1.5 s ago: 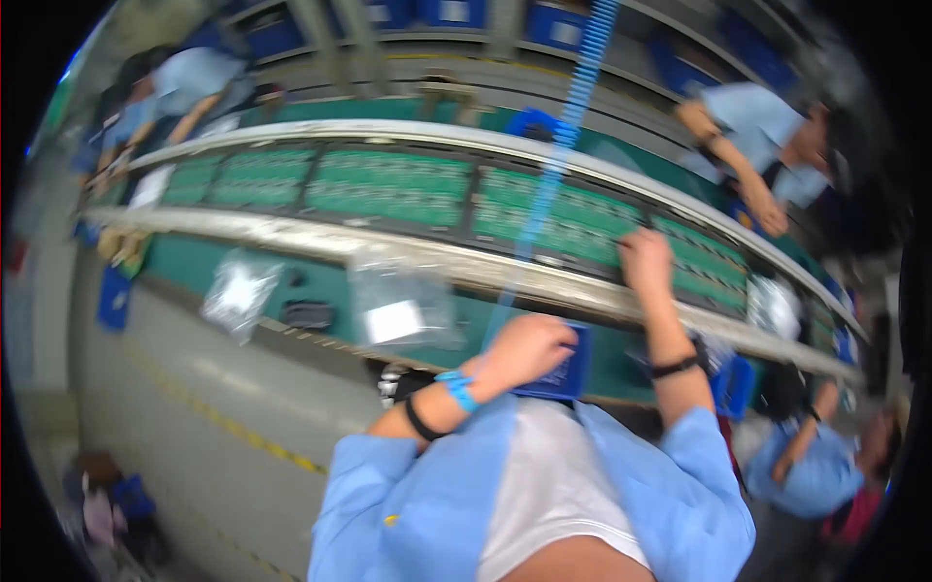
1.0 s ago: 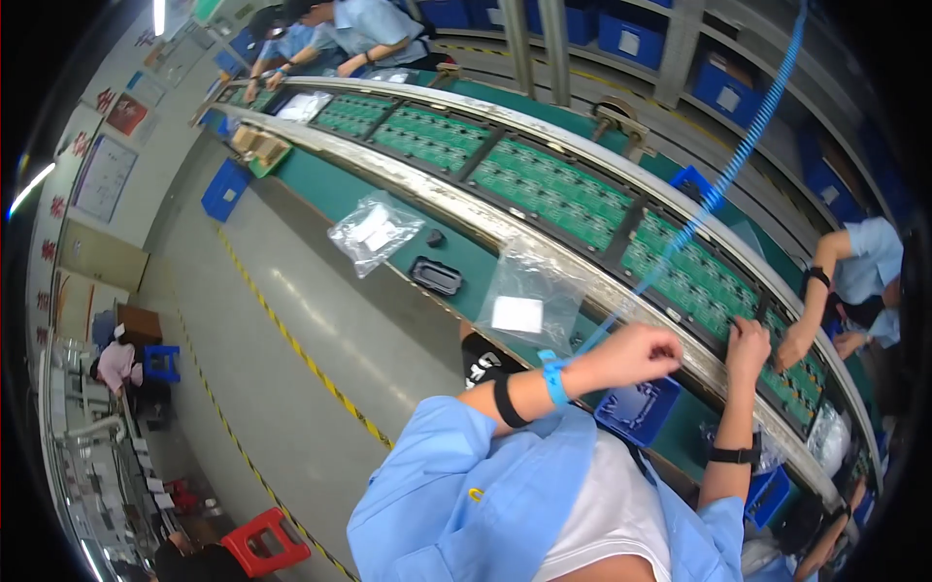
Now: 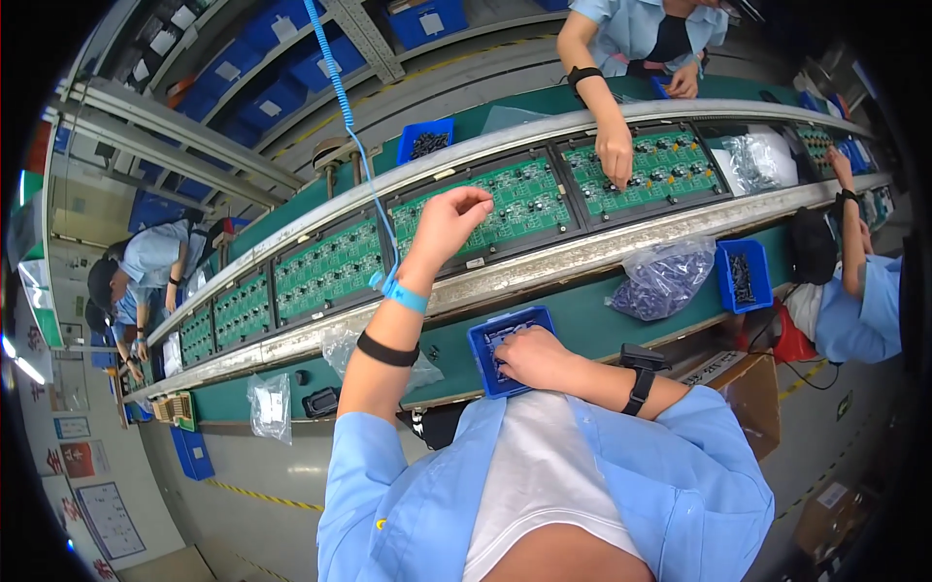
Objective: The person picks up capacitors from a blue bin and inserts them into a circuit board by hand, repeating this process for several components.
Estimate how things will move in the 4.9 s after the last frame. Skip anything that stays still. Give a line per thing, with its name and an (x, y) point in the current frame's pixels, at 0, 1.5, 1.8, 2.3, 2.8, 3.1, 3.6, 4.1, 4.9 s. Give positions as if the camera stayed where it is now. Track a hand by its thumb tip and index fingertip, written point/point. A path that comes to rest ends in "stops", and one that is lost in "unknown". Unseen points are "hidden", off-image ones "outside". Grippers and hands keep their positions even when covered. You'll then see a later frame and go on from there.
small blue capacitor: (489, 202) (488, 189) (489, 173) hidden hidden hidden hidden hidden hidden
small blue capacitor: hidden hidden hidden hidden (542, 246) (553, 228) (552, 197) (544, 187) (540, 188)
left hand: (473, 205)/(473, 196) (474, 182)/(473, 177) (477, 169)/(475, 164) (453, 299)/(454, 285) (529, 364)/(531, 349) (531, 357)/(531, 350) (535, 359)/(537, 358) (540, 357)/(541, 354) (534, 342)/(537, 334)
right hand: (491, 379)/(496, 368) (468, 373)/(471, 365) (463, 363)/(462, 356) (488, 363)/(484, 356) (537, 254)/(532, 250) (549, 234)/(548, 228) (539, 204)/(537, 196) (533, 191)/(532, 186) (531, 187)/(530, 184)

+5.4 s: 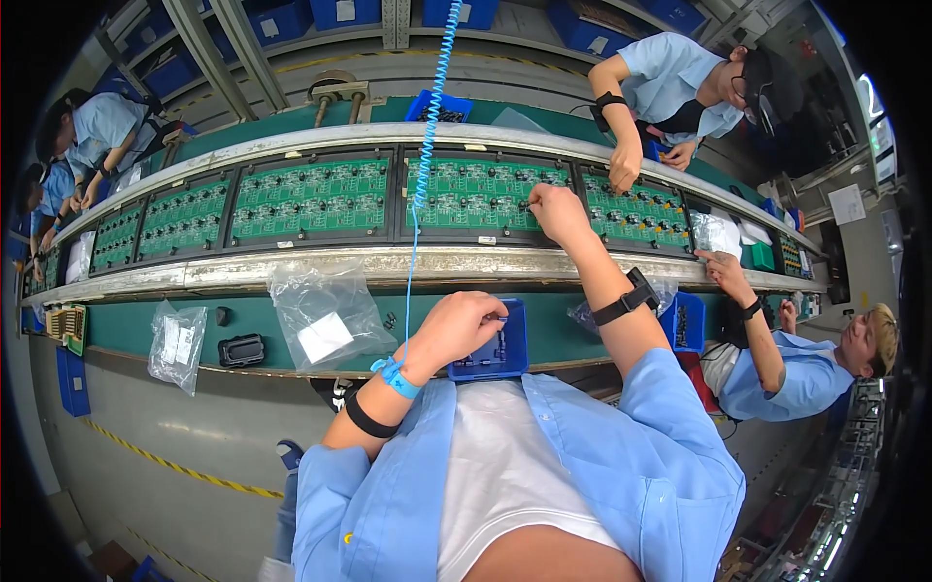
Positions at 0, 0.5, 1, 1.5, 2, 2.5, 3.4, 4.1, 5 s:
small blue capacitor: (502, 317) (465, 234) (451, 187) (455, 184) (445, 182) (440, 183) (442, 183) (439, 182) hidden
left hand: (486, 329)/(489, 320) (451, 240)/(455, 232) (440, 184)/(440, 176) (440, 173)/(445, 167) (431, 172)/(435, 168) (428, 170)/(432, 164) (429, 172)/(434, 167) (425, 170)/(430, 164) (428, 351)/(434, 336)
right hand: (520, 201)/(519, 197) (493, 250)/(496, 236) (412, 371)/(414, 360) (397, 368)/(403, 357) (386, 366)/(391, 356) (391, 347)/(389, 340) (392, 342)/(390, 335) (388, 349)/(381, 345) (487, 219)/(482, 216)

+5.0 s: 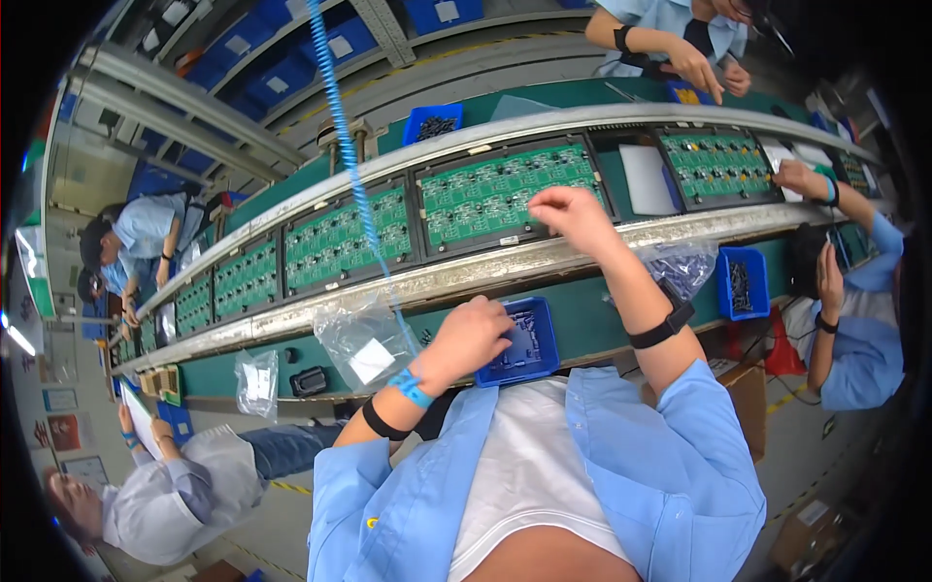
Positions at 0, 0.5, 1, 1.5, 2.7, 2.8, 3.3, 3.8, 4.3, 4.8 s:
small blue capacitor: (530, 210) (543, 184) (545, 184) (541, 188) hidden hidden hidden hidden hidden hidden
small blue capacitor: hidden hidden hidden (517, 299) (459, 178) (461, 181) (459, 189) (458, 185) hidden hidden
left hand: (492, 348)/(496, 333) (513, 347)/(512, 341) (510, 351)/(510, 347) (501, 316)/(504, 307) (450, 175)/(450, 167) (450, 174)/(450, 167) (446, 179)/(447, 170) (445, 176)/(446, 169) (452, 177)/(451, 171) (466, 254)/(466, 239)
right hand: (521, 209)/(517, 207) (533, 186)/(529, 180) (539, 187)/(536, 180) (536, 188)/(530, 186) (454, 356)/(457, 349) (454, 362)/(457, 356) (453, 360)/(454, 353) (451, 350)/(454, 345) (450, 351)/(450, 344) (507, 228)/(503, 224)

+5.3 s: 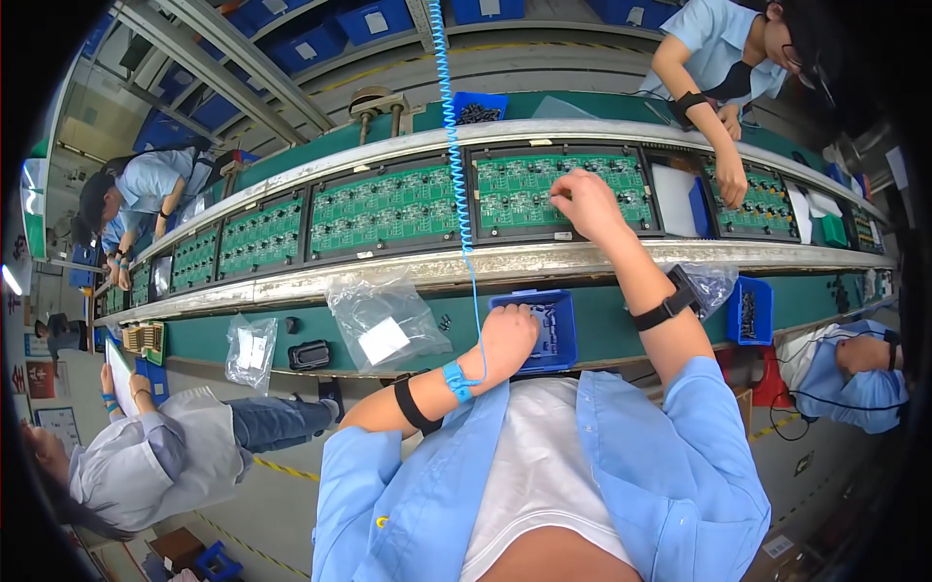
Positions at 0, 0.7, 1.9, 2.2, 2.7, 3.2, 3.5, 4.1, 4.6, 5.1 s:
small blue capacitor: hidden hidden (480, 200) (483, 175) (480, 180) (471, 179) (471, 178) hidden hidden hidden
small blue capacitor: hidden hidden hidden hidden hidden hidden hidden (545, 205) (535, 183) (527, 191)
left hand: (510, 339)/(514, 330) (519, 331)/(518, 327) (462, 207)/(467, 196) (469, 173)/(472, 169) (461, 173)/(463, 165) (458, 172)/(459, 164) (458, 170)/(458, 162) (477, 236)/(479, 225) (513, 357)/(513, 353) (514, 352)/(516, 350)
right hand: (540, 197)/(541, 192) (538, 197)/(541, 195) (499, 335)/(503, 328) (485, 340)/(487, 335) (471, 342)/(475, 339) (472, 345)/(475, 340) (462, 343)/(462, 336) (536, 206)/(529, 203) (523, 183)/(522, 179) (521, 190)/(518, 187)

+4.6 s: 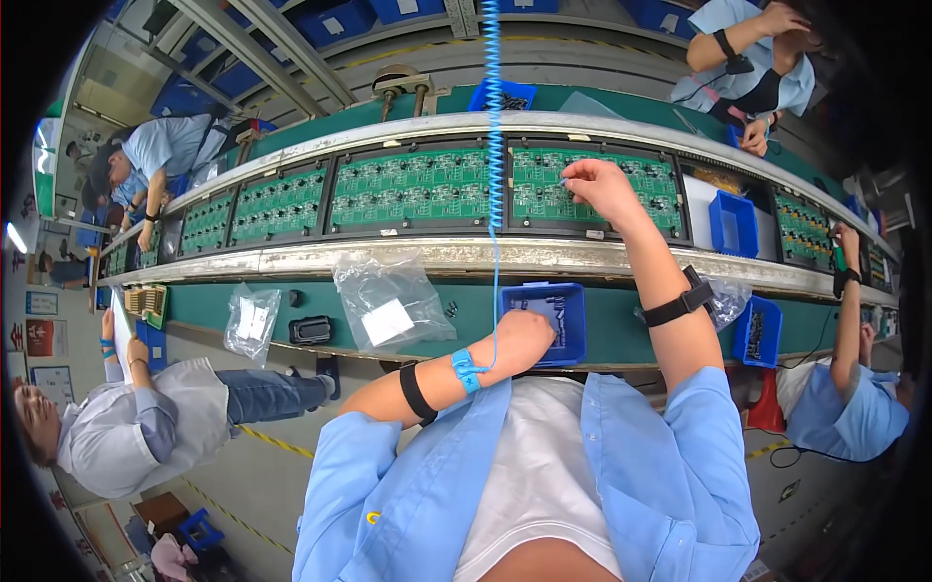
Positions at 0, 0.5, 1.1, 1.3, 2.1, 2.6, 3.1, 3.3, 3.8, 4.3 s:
small blue capacitor: hidden hidden hidden hidden (475, 194) (492, 167) stops
left hand: (523, 353)/(523, 348) (525, 347)/(526, 346) (536, 349)/(536, 345) (535, 346)/(537, 343) (460, 194)/(461, 186) (478, 164)/(478, 157) stops
right hand: (551, 179)/(550, 175) (548, 186)/(545, 183) (547, 192)/(545, 190) (544, 193)/(543, 191) (505, 333)/(507, 326) (492, 328)/(492, 320) stops

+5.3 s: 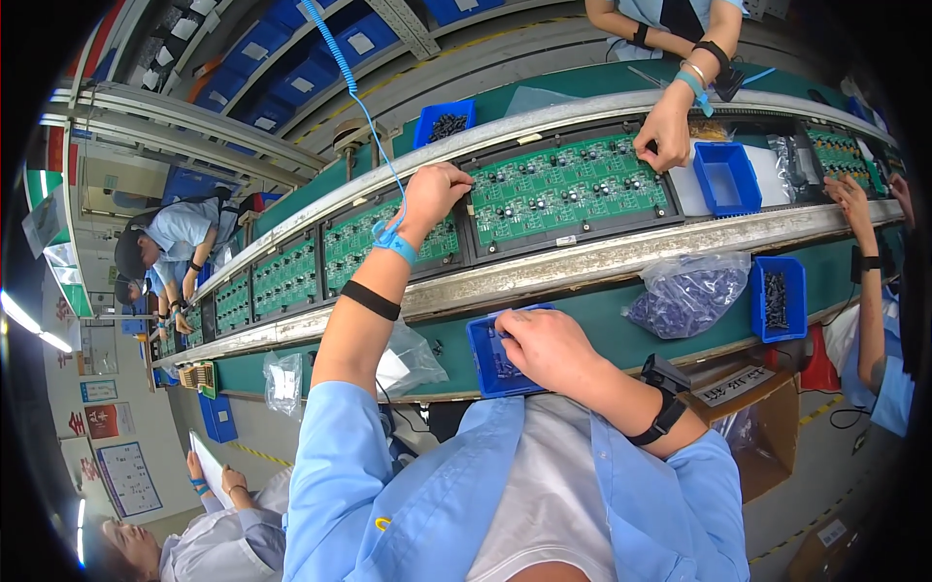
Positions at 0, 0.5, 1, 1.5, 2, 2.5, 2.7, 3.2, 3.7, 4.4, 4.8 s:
small blue capacitor: hidden hidden hidden hidden (551, 205) (556, 171) (536, 183) (534, 183) (538, 182) (540, 180) hidden
small blue capacitor: hidden hidden hidden hidden hidden hidden hidden (520, 334) (514, 328) (506, 320) (487, 307)
right hand: (494, 348)/(492, 336) (494, 348)/(494, 335) (490, 353)/(490, 342) (511, 335)/(508, 324) (545, 215)/(542, 207) (539, 186)/(536, 180) (528, 188)/(525, 182) stops

